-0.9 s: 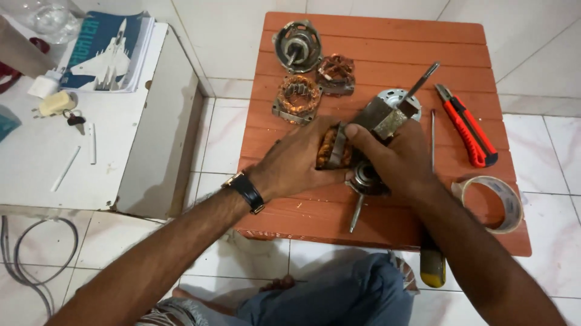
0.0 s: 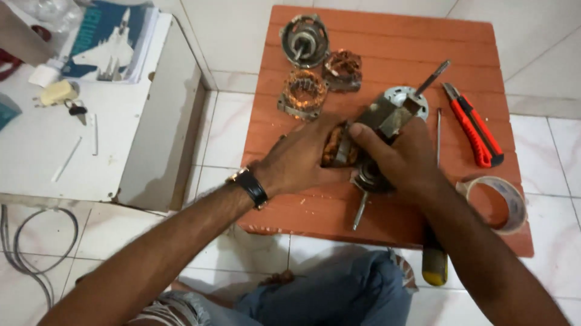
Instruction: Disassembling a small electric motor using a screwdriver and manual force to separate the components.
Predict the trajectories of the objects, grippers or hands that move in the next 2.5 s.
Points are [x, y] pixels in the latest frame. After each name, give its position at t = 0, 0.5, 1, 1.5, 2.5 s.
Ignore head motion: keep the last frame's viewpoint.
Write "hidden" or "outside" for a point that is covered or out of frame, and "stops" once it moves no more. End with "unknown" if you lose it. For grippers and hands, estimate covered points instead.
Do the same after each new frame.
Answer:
dark metal block tool: [385, 120] [379, 122] [377, 132] [382, 123] [380, 116]

